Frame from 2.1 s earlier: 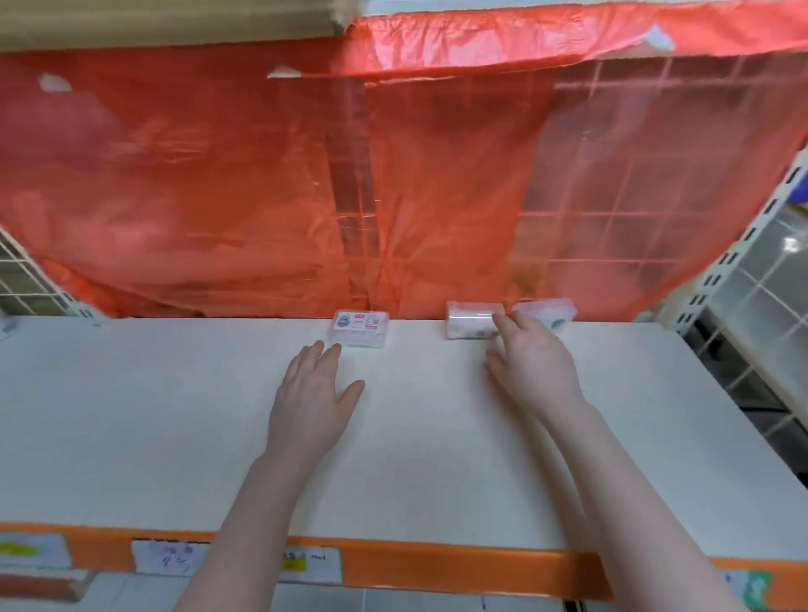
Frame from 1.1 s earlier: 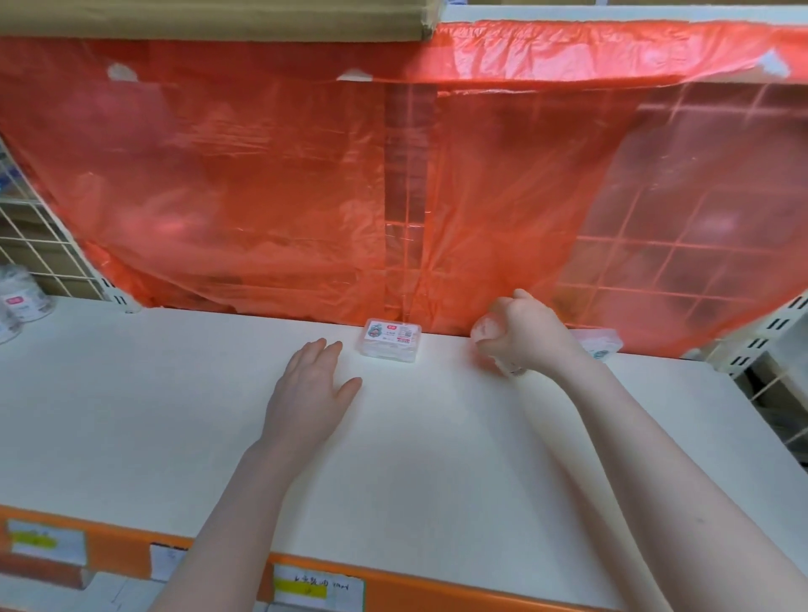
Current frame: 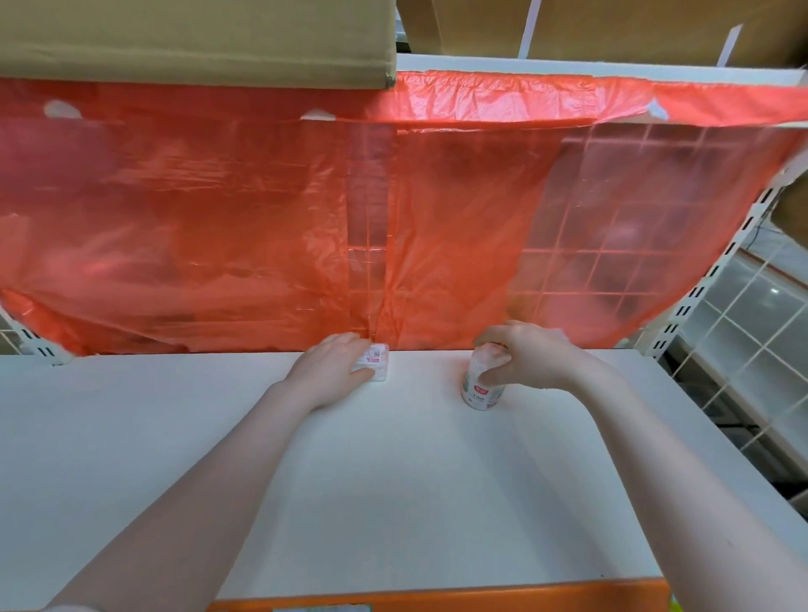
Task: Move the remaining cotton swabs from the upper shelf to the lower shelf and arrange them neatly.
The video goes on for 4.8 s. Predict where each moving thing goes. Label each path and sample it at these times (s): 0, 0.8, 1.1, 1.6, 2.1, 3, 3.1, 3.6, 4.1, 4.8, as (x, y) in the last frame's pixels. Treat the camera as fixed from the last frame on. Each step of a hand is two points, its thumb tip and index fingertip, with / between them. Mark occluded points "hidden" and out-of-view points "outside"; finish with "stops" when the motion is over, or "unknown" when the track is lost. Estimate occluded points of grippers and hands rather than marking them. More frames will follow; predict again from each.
clear rectangular cotton swab box: (362, 361) (362, 384) (357, 400) (239, 464) outside outside outside outside outside outside
clear round cotton swab tub: (485, 377) (482, 391) (495, 398) (421, 433) (31, 595) outside outside outside outside outside
left hand: (371, 367)/(372, 339) (381, 396)/(382, 354) (378, 413)/(374, 369) (276, 479)/(263, 402) outside outside outside outside outside outside
right hand: (480, 372)/(471, 341) (487, 389)/(465, 356) (507, 391)/(476, 363) (430, 426)/(391, 387) (28, 588)/(0, 519) outside outside outside outside outside

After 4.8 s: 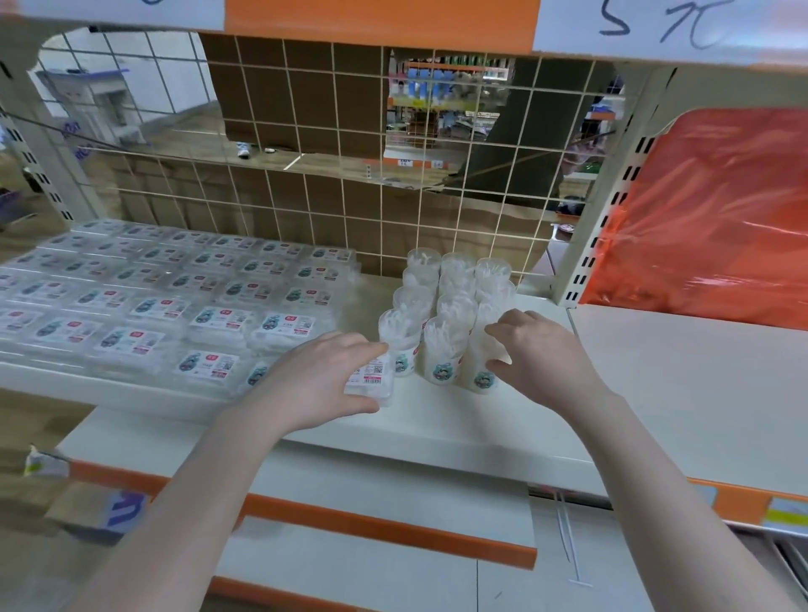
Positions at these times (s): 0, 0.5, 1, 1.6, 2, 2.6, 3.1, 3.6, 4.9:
clear rectangular cotton swab box: (360, 376) (330, 382) (283, 390) (196, 360) (191, 355) (187, 358) (187, 358) hidden hidden
left hand: (388, 393)/(399, 330) (359, 395)/(361, 334) (314, 405)/(314, 339) (228, 380)/(251, 321) (223, 374)/(247, 326) (218, 373)/(239, 324) (446, 400)/(454, 338) outside outside
right hand: (483, 350)/(485, 327) (479, 359)/(483, 325) (418, 349)/(422, 320) (365, 351)/(375, 325) (365, 361)/(372, 337) (411, 429)/(427, 405) (664, 564)/(704, 540) outside outside

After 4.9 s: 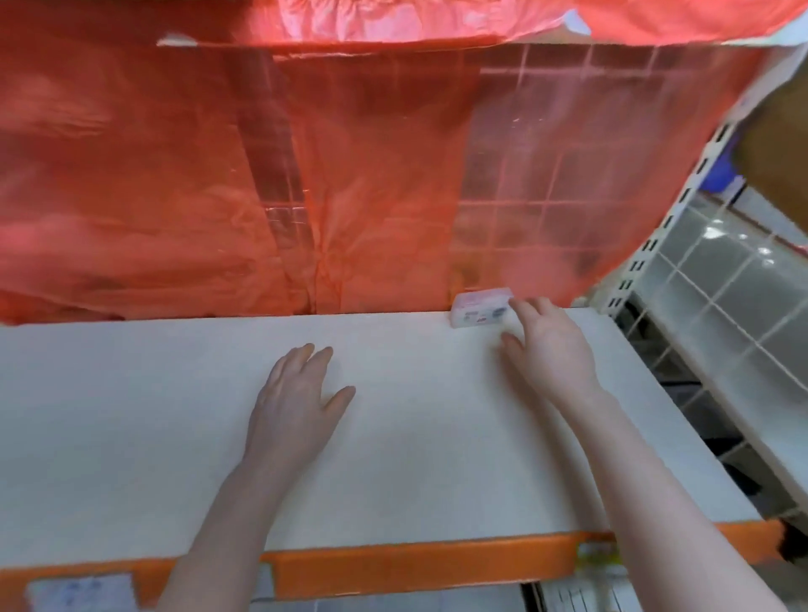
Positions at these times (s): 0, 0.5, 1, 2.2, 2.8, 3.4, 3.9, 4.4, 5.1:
clear rectangular cotton swab box: (481, 308) (475, 307) (471, 332) (433, 371) outside outside outside outside outside
left hand: (348, 379)/(326, 339) (339, 381)/(311, 341) (338, 367)/(312, 327) (294, 427)/(273, 397) outside unknown
right hand: (507, 333)/(515, 302) (488, 305)/(480, 285) (477, 320)/(465, 310) (431, 385)/(436, 349) outside outside outside outside outside

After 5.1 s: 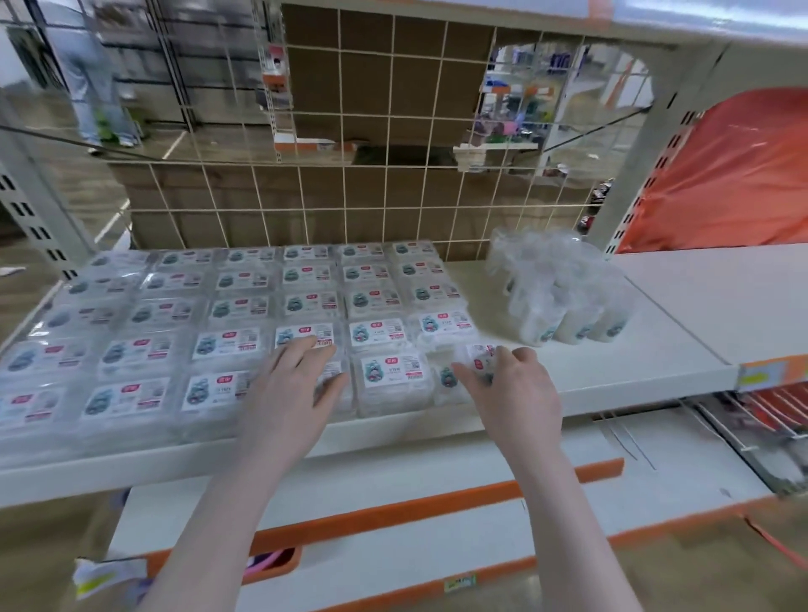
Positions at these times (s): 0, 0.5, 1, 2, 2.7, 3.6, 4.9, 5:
clear rectangular cotton swab box: (481, 365) (490, 371) (469, 371) (460, 363) stops
left hand: (339, 370)/(331, 342) (341, 367)/(333, 337) (343, 368)/(335, 338) (292, 379)/(277, 347) (94, 421)/(62, 375) (20, 442)/(24, 349) (126, 422)/(123, 332) (136, 419)/(134, 333)
right hand: (457, 358)/(495, 371) (491, 403)/(479, 339) (436, 398)/(480, 351) (459, 415)/(472, 364) (278, 386)/(279, 325) (127, 426)/(118, 353) (207, 415)/(220, 332) (216, 416)/(227, 335)

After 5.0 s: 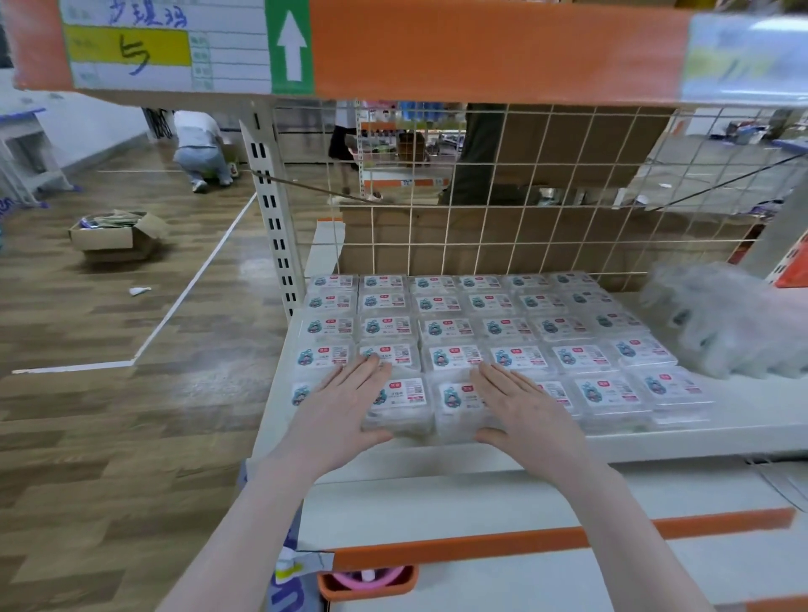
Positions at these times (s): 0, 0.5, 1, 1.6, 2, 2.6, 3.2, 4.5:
left hand: (404, 419)/(397, 347) (404, 416)/(400, 345) (455, 414)/(437, 335) (472, 408)/(457, 340) (476, 413)/(451, 338) (509, 406)/(479, 339) (575, 401)/(537, 348) (521, 364)/(480, 336)
right hand: (463, 422)/(466, 352) (468, 422)/(469, 354) (531, 424)/(535, 349) (546, 459)/(538, 388) (565, 414)/(575, 340) (593, 441)/(590, 377) (653, 437)/(655, 370) (645, 356)/(645, 325)

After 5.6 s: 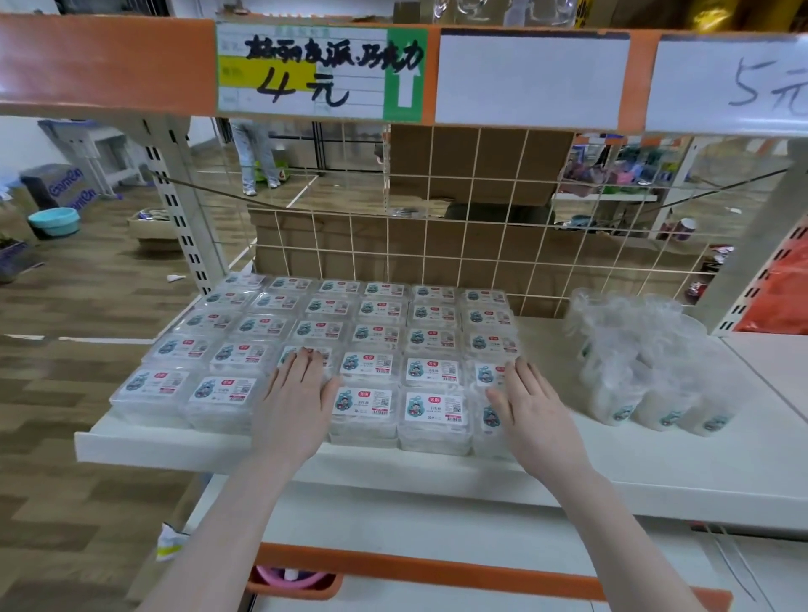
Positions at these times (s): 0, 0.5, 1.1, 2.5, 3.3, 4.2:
left hand: (333, 373)/(318, 346) (336, 373)/(328, 346) (371, 419)/(361, 352) (639, 410)/(598, 334) (660, 392)/(626, 329) (662, 365)/(616, 319)
right hand: (488, 381)/(506, 357) (473, 413)/(493, 367) (467, 464)/(488, 395) (746, 444)/(773, 393) (722, 419)/(750, 352) (717, 357)/(719, 319)

